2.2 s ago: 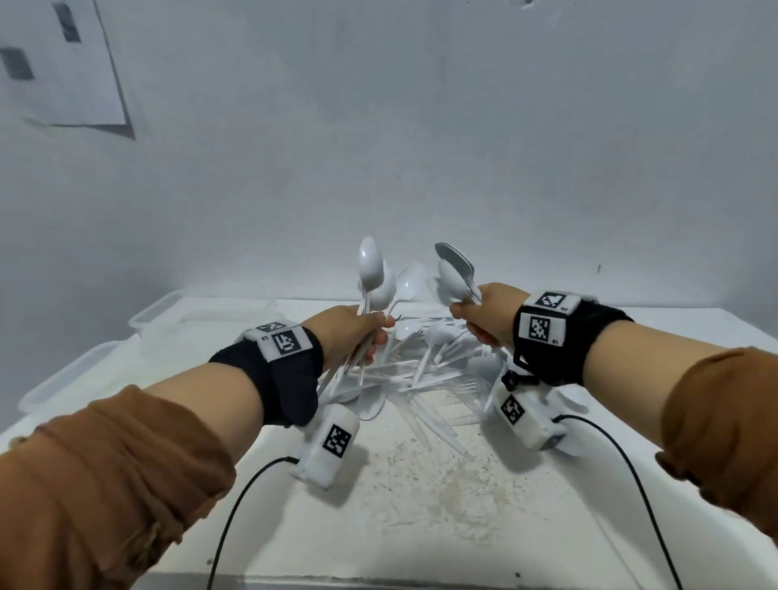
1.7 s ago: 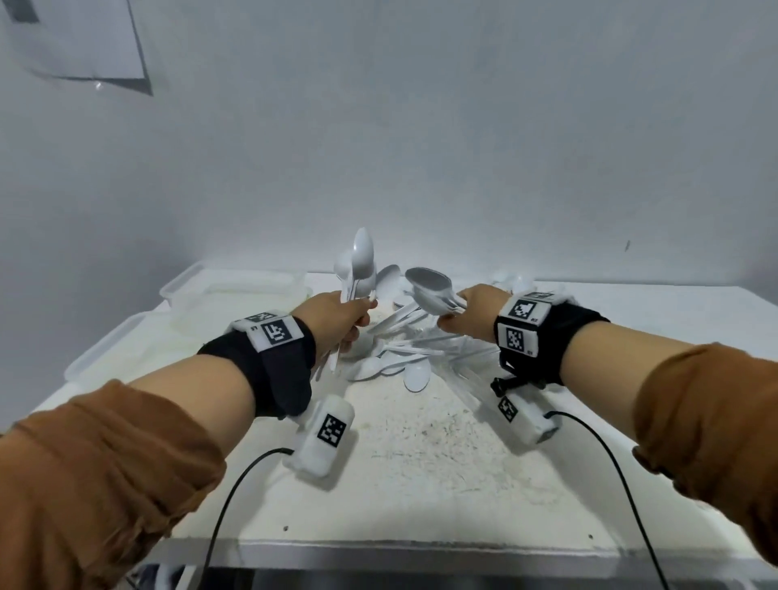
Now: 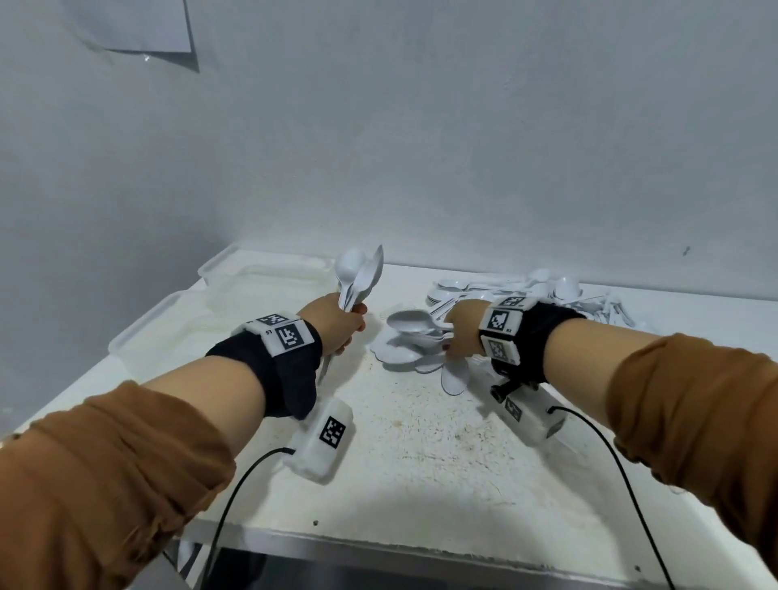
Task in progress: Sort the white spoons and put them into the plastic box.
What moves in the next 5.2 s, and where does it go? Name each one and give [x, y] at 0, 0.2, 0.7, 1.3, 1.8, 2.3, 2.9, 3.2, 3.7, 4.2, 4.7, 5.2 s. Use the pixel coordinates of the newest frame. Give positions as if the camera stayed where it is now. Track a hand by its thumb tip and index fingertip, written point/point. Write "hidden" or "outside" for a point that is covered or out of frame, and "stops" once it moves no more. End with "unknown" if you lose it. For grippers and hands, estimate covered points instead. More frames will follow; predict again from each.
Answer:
bunch of white plastic spoons: [351, 290] [371, 292] [398, 309] [404, 294] [364, 269] [353, 254] [366, 256] [374, 252] [397, 265] [403, 294] [408, 291] [383, 259]
bunch of white plastic spoons: [424, 328] [456, 292] [503, 276] [511, 272] [478, 273] [442, 287] [426, 320] [441, 304] [499, 269] [488, 275] [489, 275] [469, 268]
left hand: [355, 316]/[364, 315] [374, 319]/[375, 321] [398, 348]/[377, 338] [411, 332]/[404, 332] [383, 300]/[389, 288] [377, 265]/[381, 282] [376, 272]/[384, 275] [387, 258]/[388, 279] [418, 277]/[392, 310] [396, 332]/[380, 323] [387, 319]/[385, 317] [388, 288]/[371, 290]
right hand: [450, 350]/[459, 338] [465, 327]/[488, 319] [496, 312]/[509, 327] [504, 304]/[522, 323] [473, 296]/[488, 323] [441, 311]/[462, 320] [447, 341]/[450, 316] [464, 318]/[470, 319] [496, 303]/[515, 311] [484, 303]/[496, 314] [485, 303]/[496, 319] [470, 296]/[489, 311]

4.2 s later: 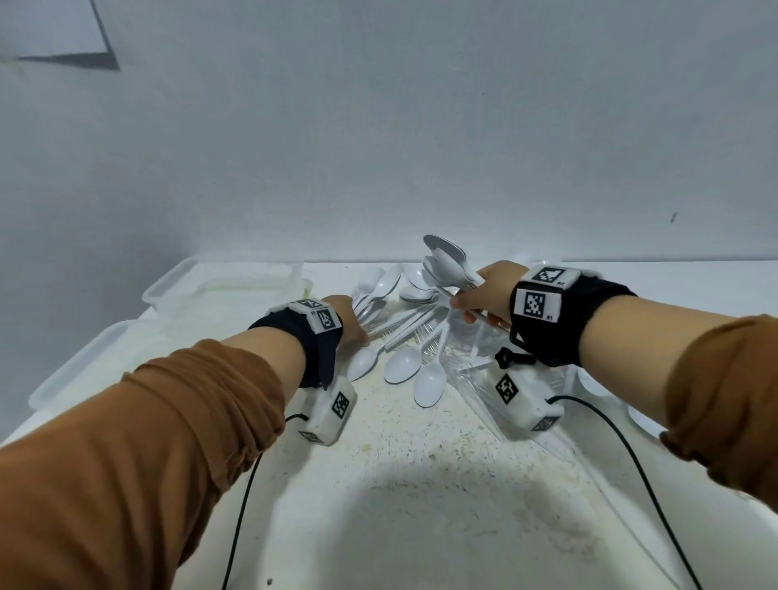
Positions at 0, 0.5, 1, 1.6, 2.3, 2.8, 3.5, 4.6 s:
bunch of white plastic spoons: [370, 297] [373, 295] [339, 264] [280, 261] [289, 263] [292, 246] [356, 288] [347, 239]
bunch of white plastic spoons: [455, 270] [455, 271] [431, 265] [356, 317] [354, 324] [385, 262] [430, 249] [452, 218]
left hand: [365, 339]/[348, 331] [354, 326]/[349, 327] [347, 296]/[329, 299] [316, 279]/[313, 300] [313, 305]/[322, 289] [327, 270]/[318, 276] [360, 320]/[350, 333] [368, 268]/[373, 275]
right hand: [453, 302]/[466, 313] [453, 302]/[466, 319] [436, 296]/[456, 311] [381, 337]/[378, 334] [379, 338]/[379, 336] [399, 294]/[405, 290] [427, 283]/[442, 292] [440, 250]/[444, 259]

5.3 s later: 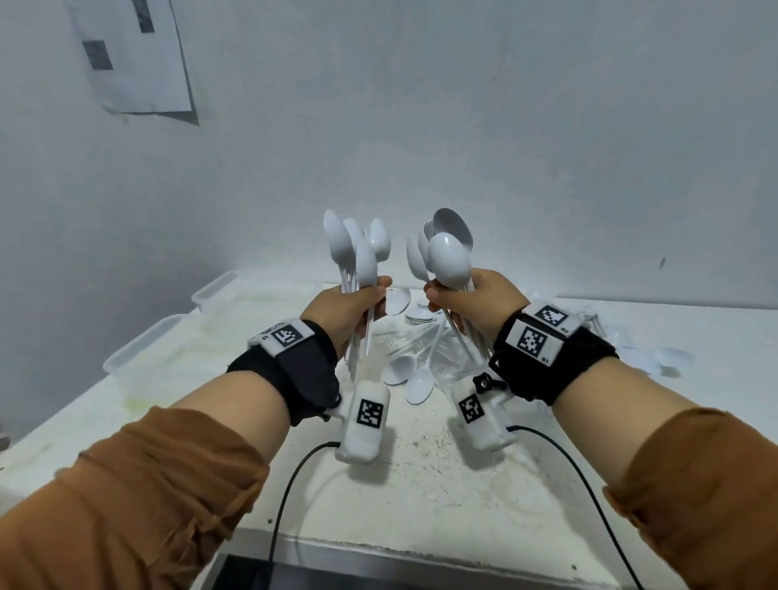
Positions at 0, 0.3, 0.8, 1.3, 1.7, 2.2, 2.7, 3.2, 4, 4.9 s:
bunch of white plastic spoons: [357, 270] [370, 277] [371, 279] [371, 284] [370, 292] [367, 297] [368, 300] [374, 301] [359, 294] [376, 294]
bunch of white plastic spoons: [447, 265] [448, 272] [444, 272] [439, 280] [439, 288] [453, 303] [454, 321] [452, 319] [468, 310] [466, 311]
left hand: [382, 289]/[390, 286] [403, 301]/[401, 299] [401, 299]/[393, 313] [411, 310]/[403, 312] [407, 312]/[408, 315] [401, 315]/[404, 313] [410, 320]/[404, 323] [421, 320]/[416, 328] [401, 303]/[404, 310] [417, 308]/[420, 313]
right hand: [426, 289]/[430, 294] [420, 296]/[425, 297] [416, 297]/[420, 297] [407, 306]/[413, 310] [409, 318]/[415, 320] [423, 330]/[432, 333] [421, 349]/[429, 352] [420, 348]/[431, 350] [434, 328]/[437, 335] [492, 291]/[448, 349]

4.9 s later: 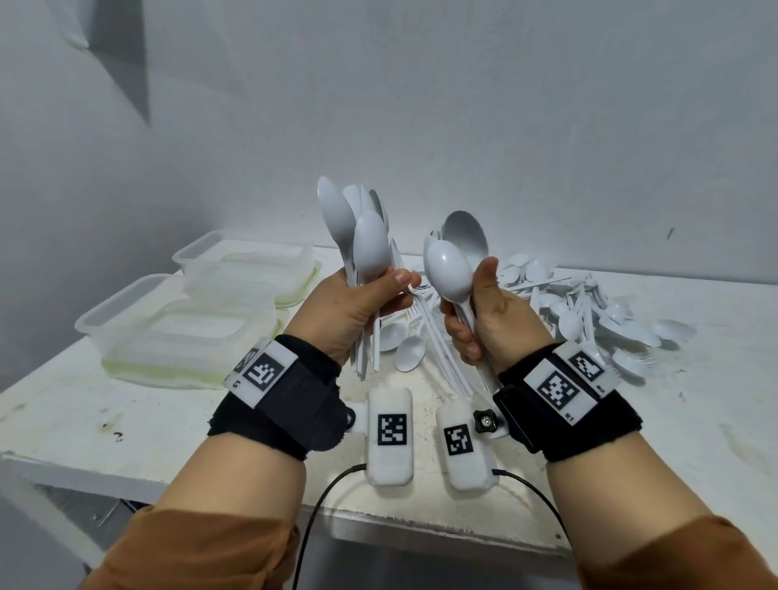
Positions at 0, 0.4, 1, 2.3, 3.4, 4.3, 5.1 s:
bunch of white plastic spoons: [461, 274] [468, 265] [463, 266] [451, 267] [476, 262] [473, 264] [459, 267]
right hand: [490, 251]/[440, 314] [436, 276]/[446, 297] [424, 293]/[437, 282] [414, 298]/[427, 290] [444, 283]/[446, 283] [434, 288]/[448, 289] [420, 294]/[433, 299]

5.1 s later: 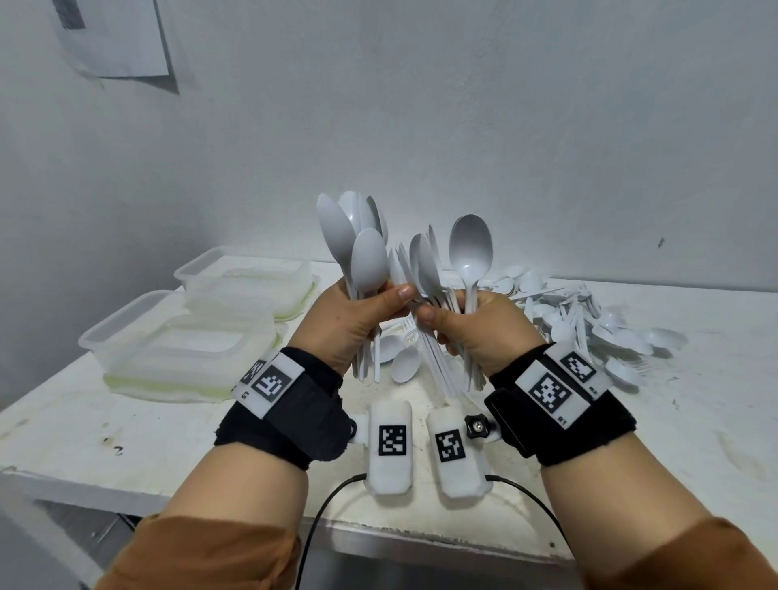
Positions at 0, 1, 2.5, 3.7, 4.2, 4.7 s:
bunch of white plastic spoons: [361, 264] [349, 261] [337, 257] stops
bunch of white plastic spoons: [449, 280] [428, 280] [425, 275] [419, 281] [412, 287] [405, 298]
left hand: [411, 287]/[403, 289] [411, 283]/[391, 291] [387, 273]/[385, 275] [397, 271]/[385, 270] [395, 273]/[381, 272] [386, 269]/[380, 273]
right hand: [412, 306]/[424, 311] [400, 303]/[405, 306] [416, 277]/[416, 287] [408, 282]/[407, 291] [400, 287]/[397, 292] [413, 283]/[402, 274]

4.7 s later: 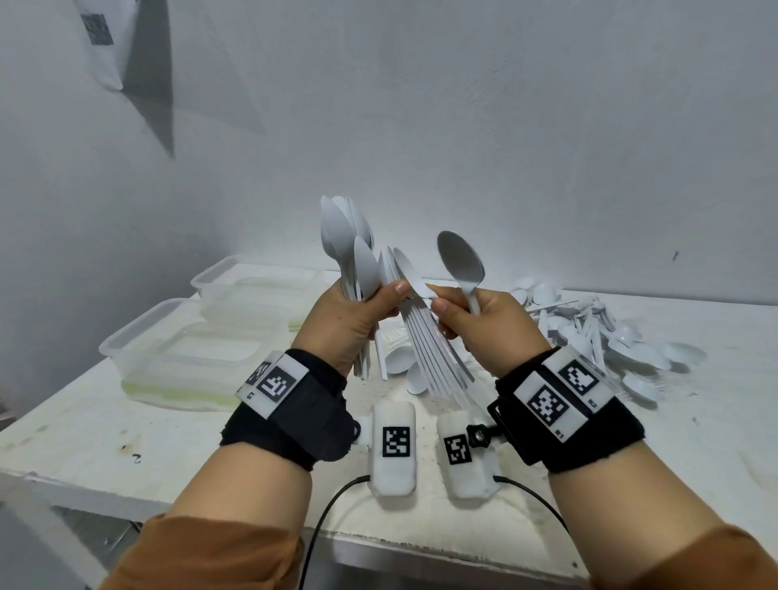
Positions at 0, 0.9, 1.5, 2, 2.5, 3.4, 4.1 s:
bunch of white plastic spoons: [354, 266] [340, 263] [345, 262] [347, 264] [353, 267] [360, 256] [333, 261]
bunch of white plastic spoons: [424, 310] [414, 320] [417, 317] [420, 318] [425, 318] [426, 297] [404, 285]
left hand: [406, 281]/[400, 285] [415, 276]/[394, 275] [407, 275]/[400, 273] [409, 278]/[403, 273] [411, 283]/[407, 281] [412, 283]/[408, 289] [353, 277]/[365, 276]
right hand: [432, 296]/[422, 287] [442, 288]/[430, 306] [442, 283]/[435, 289] [425, 296]/[414, 295] [432, 296]/[418, 306] [418, 313]/[411, 312] [393, 296]/[383, 291]

